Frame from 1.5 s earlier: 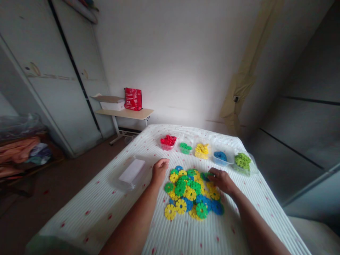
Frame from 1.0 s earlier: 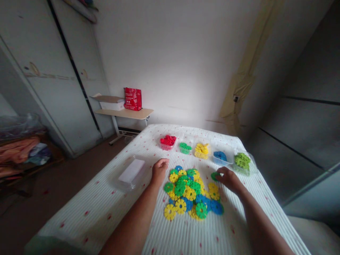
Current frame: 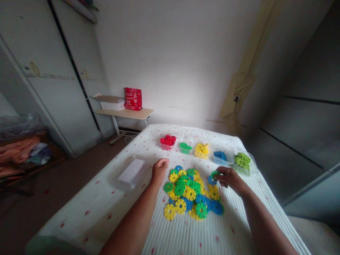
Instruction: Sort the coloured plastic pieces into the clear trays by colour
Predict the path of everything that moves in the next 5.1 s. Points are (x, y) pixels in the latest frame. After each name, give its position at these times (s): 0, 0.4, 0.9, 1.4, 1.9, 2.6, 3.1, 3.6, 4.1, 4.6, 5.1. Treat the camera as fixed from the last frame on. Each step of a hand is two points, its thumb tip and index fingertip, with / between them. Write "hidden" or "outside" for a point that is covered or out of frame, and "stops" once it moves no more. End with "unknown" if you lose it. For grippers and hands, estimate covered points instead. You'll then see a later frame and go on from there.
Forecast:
bunch of green plastic discs: (215, 174) (216, 173) (214, 175) (192, 170) (190, 169) (186, 147) hidden hidden hidden hidden hidden
left hand: (167, 163)/(169, 162) (167, 163)/(169, 162) (167, 163)/(169, 162) (167, 163)/(169, 162) (167, 163)/(169, 162) (167, 164)/(169, 162) (169, 166)/(172, 165) (170, 183)/(177, 174) (170, 178)/(176, 170) (172, 182)/(175, 177) (185, 197)/(195, 190)
right hand: (215, 176)/(216, 178) (218, 174)/(216, 171) (214, 177)/(215, 176) (194, 175)/(190, 168) (190, 174)/(187, 169) (193, 150)/(192, 151) (224, 180)/(221, 180) stops

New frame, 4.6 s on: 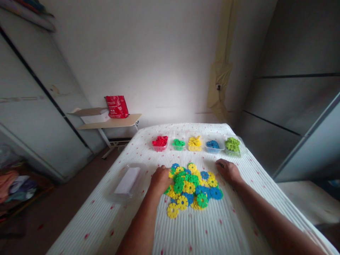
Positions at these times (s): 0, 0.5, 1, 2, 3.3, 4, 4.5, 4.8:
bunch of yellow plastic discs: (189, 187) (186, 187) (184, 184) (185, 187) (188, 185) (182, 166) (192, 142) hidden
left hand: (170, 181)/(172, 176) (185, 192)/(193, 183) (183, 187)/(190, 180) (181, 191)/(190, 183) (190, 190)/(196, 181) (183, 168)/(184, 162) (189, 143)/(193, 139) (176, 166)/(181, 164)

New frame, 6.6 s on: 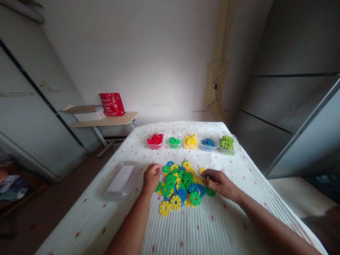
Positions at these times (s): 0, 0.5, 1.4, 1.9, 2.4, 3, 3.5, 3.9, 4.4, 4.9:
bunch of blue plastic discs: (205, 178) (193, 186) (197, 171) (206, 142) hidden hidden hidden hidden hidden hidden
pile of mixed coloured plastic discs: (184, 186) (184, 186) (184, 186) (184, 186) (184, 183) (179, 174) stops
left hand: (159, 169)/(163, 168) (159, 169)/(163, 168) (159, 169)/(163, 168) (159, 169)/(163, 168) (179, 220)/(179, 179) (164, 169)/(164, 161) (154, 172)/(159, 165) stops
right hand: (203, 180)/(202, 181) (193, 190)/(193, 185) (198, 175)/(195, 168) (201, 141)/(201, 135) (201, 223)/(193, 186) (191, 165)/(187, 157) (204, 161)/(199, 156) (205, 166)/(204, 163) (209, 166)/(204, 164) (207, 171)/(204, 168)

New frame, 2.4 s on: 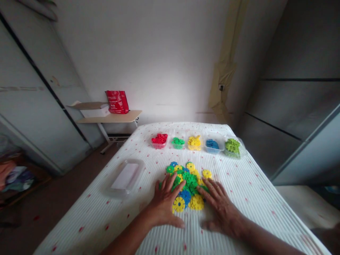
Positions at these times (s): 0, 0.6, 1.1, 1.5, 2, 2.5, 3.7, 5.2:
pile of mixed coloured plastic discs: (188, 185) (183, 175) stops
left hand: (183, 222)/(183, 180) (168, 169)/(168, 161) (158, 171)/(163, 165) (158, 171)/(162, 165) (159, 170)/(163, 166) stops
right hand: (205, 227)/(198, 188) (195, 166)/(192, 158) (209, 164)/(204, 158) (210, 169)/(208, 166) (213, 169)/(208, 166) (212, 174)/(208, 171) (206, 171)/(201, 166) (209, 174)/(207, 173)

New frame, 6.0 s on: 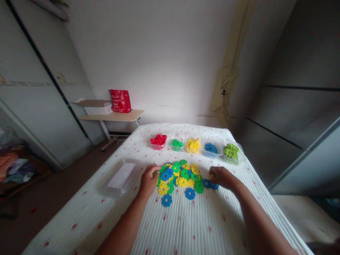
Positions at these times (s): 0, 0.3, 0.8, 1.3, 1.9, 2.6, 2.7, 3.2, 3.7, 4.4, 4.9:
bunch of green plastic discs: (212, 176) (206, 178) (199, 184) (198, 181) (181, 146) hidden hidden hidden hidden hidden hidden
bunch of yellow plastic discs: hidden hidden hidden hidden hidden hidden hidden (153, 182) (153, 177) (162, 188) (162, 189)
left hand: (156, 172)/(160, 170) (156, 172)/(160, 170) (157, 172)/(160, 170) (156, 173)/(161, 170) (156, 173)/(161, 170) (155, 173)/(160, 169) (153, 173)/(158, 169) (152, 188)/(157, 177) (153, 182)/(156, 171) (162, 193)/(168, 184) (158, 192)/(168, 183)
right hand: (215, 180)/(210, 178) (209, 184)/(204, 182) (201, 191)/(197, 182) (200, 184)/(197, 183) (182, 149)/(184, 149) (208, 166)/(206, 168) (212, 170)/(211, 171) stops

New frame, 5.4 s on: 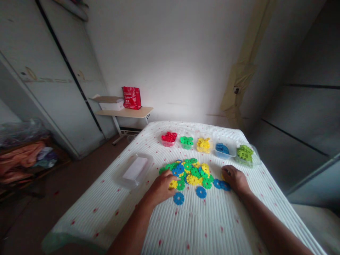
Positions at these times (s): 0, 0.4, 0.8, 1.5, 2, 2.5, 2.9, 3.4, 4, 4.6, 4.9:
bunch of yellow plastic discs: (173, 184) (173, 185) (173, 184) (174, 185) (184, 180) (196, 181) (197, 181) (196, 183) (198, 188) stops
yellow plastic disc: (224, 177) (224, 177) (224, 177) (225, 176) (225, 175) (224, 172) (224, 171) (208, 169) (213, 173) (203, 190) (203, 188)
left hand: (173, 189)/(178, 182) (173, 189)/(180, 181) (170, 190)/(180, 179) (171, 189)/(178, 181) (181, 185)/(187, 174) (194, 185)/(199, 178) (194, 186)/(198, 176) (192, 187)/(198, 176) (194, 193)/(203, 179) (191, 192)/(199, 173) (192, 191)/(199, 172)
right hand: (224, 171)/(221, 172) (224, 171)/(222, 172) (224, 171)/(221, 172) (224, 177)/(223, 174) (225, 178)/(224, 175) (223, 174)/(220, 172) (223, 173)/(219, 169) (209, 173)/(203, 166) (214, 175)/(211, 173) (206, 189)/(203, 191) (205, 190)/(202, 190)

